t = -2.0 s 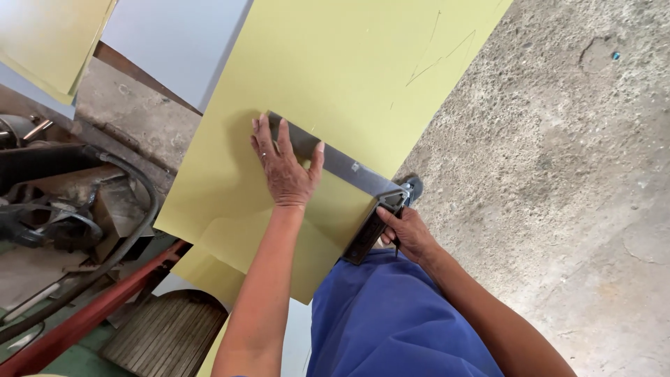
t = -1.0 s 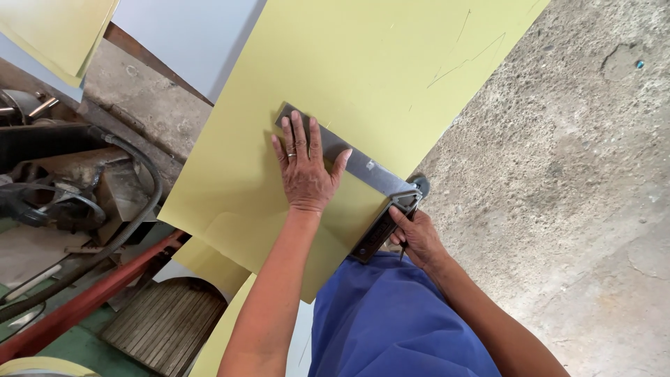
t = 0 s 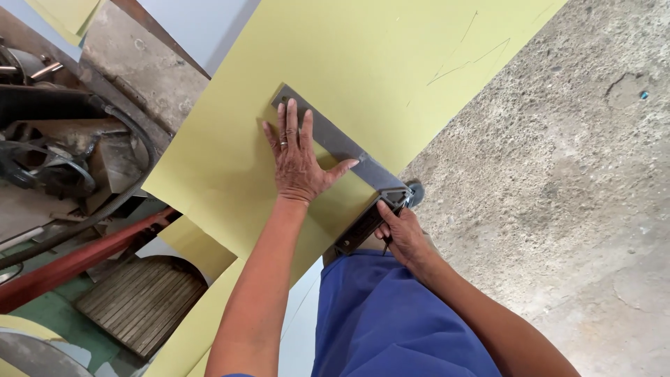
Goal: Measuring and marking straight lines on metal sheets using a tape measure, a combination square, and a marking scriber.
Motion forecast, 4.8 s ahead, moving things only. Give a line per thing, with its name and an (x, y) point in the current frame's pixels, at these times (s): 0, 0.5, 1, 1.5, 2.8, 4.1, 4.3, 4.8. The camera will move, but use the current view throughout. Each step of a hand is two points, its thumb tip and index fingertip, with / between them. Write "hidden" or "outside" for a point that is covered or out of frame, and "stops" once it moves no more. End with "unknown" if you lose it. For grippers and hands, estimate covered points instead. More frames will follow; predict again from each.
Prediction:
thin metal scriber: (387, 242) (389, 241) (442, 219) (336, 89) hidden (404, 226) (399, 230) (404, 224)
left hand: (355, 162)/(306, 110) (357, 164)/(299, 108) (355, 171)/(295, 108) (354, 170)/(290, 101) (357, 166)/(289, 99) (359, 164)/(292, 98) (354, 165)/(287, 103) (357, 157)/(292, 100)
right hand: (381, 203)/(381, 212) (381, 203)/(380, 215) (440, 190)/(423, 203) (341, 96)/(333, 89) (411, 183)/(406, 181) (396, 197)/(387, 200) (393, 201)/(384, 202) (397, 197)/(387, 199)

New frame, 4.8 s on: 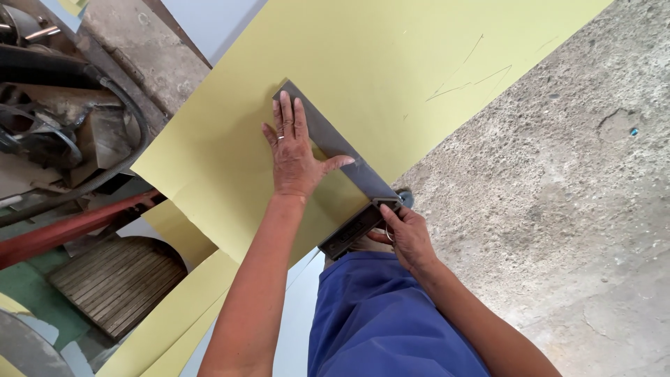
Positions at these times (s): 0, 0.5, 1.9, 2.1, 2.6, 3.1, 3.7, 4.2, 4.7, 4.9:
steel try square with dark handle: (354, 165) (353, 161) (344, 164) (344, 164) (350, 176) (238, 197) (253, 82) (256, 80) stops
thin metal scriber: (389, 235) (389, 233) (299, 89) (357, 150) (390, 247) (389, 203) (340, 121) (346, 135) stops
left hand: (351, 164)/(292, 100) (353, 166)/(294, 97) (351, 171)/(294, 98) (352, 170)/(294, 97) (355, 199)/(299, 133) (210, 259)/(215, 240) (201, 54)/(193, 41) (225, 70)/(201, 30) (231, 67)/(206, 28) (235, 68)/(205, 27)
right hand: (386, 207)/(376, 208) (384, 205)/(375, 205) (319, 102)/(309, 97) (377, 162)/(358, 152) (384, 221)/(389, 242) (361, 247)/(354, 229) (307, 166)/(322, 126) (318, 170)/(324, 134) (321, 166)/(328, 132) (321, 165)/(328, 131)

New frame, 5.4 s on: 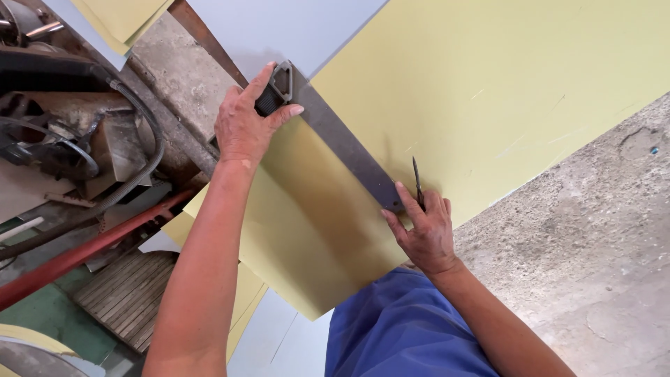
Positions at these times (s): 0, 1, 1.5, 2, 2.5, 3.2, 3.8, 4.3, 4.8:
steel try square with dark handle: (326, 123) (326, 124) (323, 130) (339, 113) (330, 111) (326, 125) (328, 130) stops
thin metal scriber: (418, 182) (459, 164) (460, 159) (442, 140) (454, 125) (411, 153) (431, 197) stops
left hand: (301, 115)/(269, 65) (301, 111)/(243, 82) (316, 129)/(255, 98) (284, 119)/(241, 89) (251, 37)/outside (313, 77)/(294, 49) stops
right hand: (385, 215)/(397, 183) (404, 199)/(432, 192) (405, 191)/(431, 192) (405, 193)/(426, 165) (399, 188)/(421, 189) (358, 192)/(389, 157) (391, 222)/(410, 196) stops

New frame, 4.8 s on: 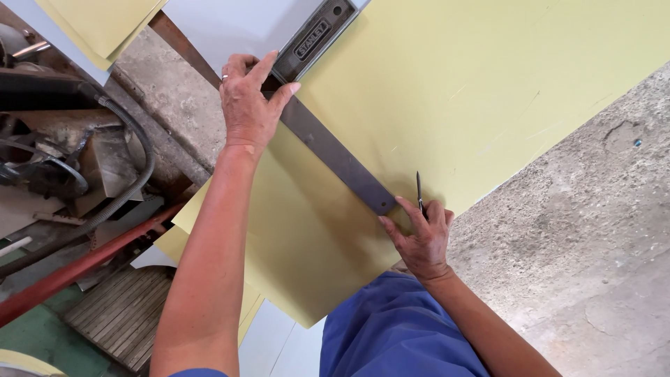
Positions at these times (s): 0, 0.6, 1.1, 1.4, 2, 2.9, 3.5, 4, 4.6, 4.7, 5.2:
steel try square with dark handle: (315, 135) (314, 135) (314, 135) (316, 133) (314, 134) (315, 137) (322, 143) (322, 142) (332, 136) (329, 138) (316, 136)
thin metal scriber: (420, 195) (421, 194) (420, 192) (421, 191) (419, 192) (383, 161) (301, 99) (359, 161) (392, 180) (388, 187) (387, 207)
left hand: (296, 88)/(275, 54) (297, 89)/(278, 53) (298, 89)/(278, 52) (297, 88)/(277, 52) (295, 88)/(276, 52) (340, 150)/(279, 84) (341, 163)/(289, 96) (348, 165)/(292, 96) (314, 105)/(274, 77) (297, 95)/(268, 75) (281, 97)/(268, 82)
right hand: (382, 222)/(397, 197) (382, 222)/(398, 197) (381, 221)/(398, 197) (382, 220)/(398, 197) (381, 221)/(397, 196) (388, 175)/(390, 144) (318, 115)/(305, 104) (376, 171)/(365, 167) (383, 207)/(398, 174) (381, 206)/(393, 177) (380, 218)/(391, 190)

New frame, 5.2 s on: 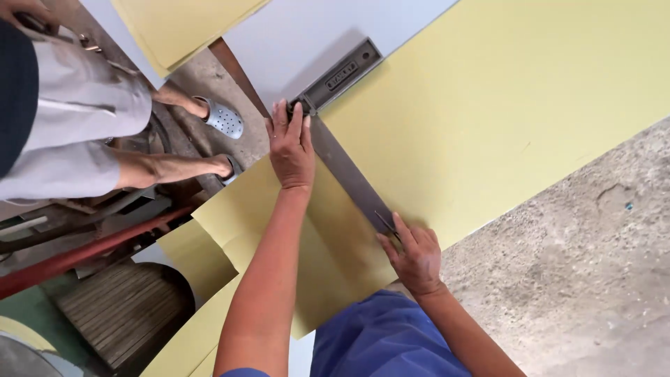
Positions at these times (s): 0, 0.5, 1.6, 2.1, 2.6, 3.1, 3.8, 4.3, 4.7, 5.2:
thin metal scriber: (388, 226) (390, 224) (391, 225) (392, 223) (392, 225) (390, 224) (390, 224) (428, 181) (390, 146) (332, 118)
left hand: (307, 118)/(298, 104) (306, 117)/(299, 101) (307, 116)/(302, 100) (307, 115)/(303, 99) (307, 115)/(303, 100) (307, 115)/(303, 100) (307, 114)/(302, 101) (337, 139)/(313, 106) (363, 194)/(327, 128) (363, 196)/(327, 127)
right hand: (381, 236)/(394, 211) (382, 233)/(396, 210) (380, 232)/(395, 210) (381, 231)/(396, 209) (381, 231)/(396, 209) (380, 232)/(395, 209) (383, 231)/(395, 207) (423, 198)/(430, 173) (395, 155)/(391, 141) (342, 129)/(336, 119)

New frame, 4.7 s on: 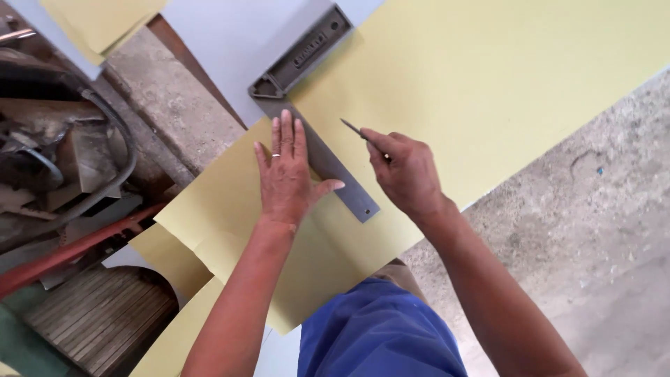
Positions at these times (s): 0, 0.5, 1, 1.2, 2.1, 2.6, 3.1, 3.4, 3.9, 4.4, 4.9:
steel try square with dark handle: (308, 143) (306, 144) (308, 139) (309, 140) (424, 364) (521, 308) (621, 202) (613, 190) (454, 147) (404, 151) (397, 145)
thin metal scriber: (363, 137) (299, 108) (355, 173) (426, 199) hidden hidden outside outside (504, 222) hidden hidden
large yellow metal sheet: (410, 105) (410, 105) (410, 105) (410, 105) (410, 105) (410, 105) (443, 52) (419, 33) (367, 50) (387, 50) (387, 50)
left hand: (340, 188)/(294, 119) (340, 189)/(294, 118) (339, 183)/(296, 118) (311, 115)/(275, 73) (431, 349)/(459, 335) (504, 312)/(525, 284) (285, 299)/(252, 300) (207, 274)/(196, 285) (198, 228)/(183, 244) (314, 178)/(294, 159) (360, 98)/(331, 61)
right hand: (369, 147)/(364, 132) (310, 120)/(303, 109) (372, 185)/(366, 180) (432, 216)/(427, 201) (502, 357)/(526, 325) (548, 339)/(551, 328) (658, 287)/(643, 273) (653, 272)/(636, 259) (476, 221)/(466, 218) (383, 233)/(388, 245) (394, 214)/(401, 222)

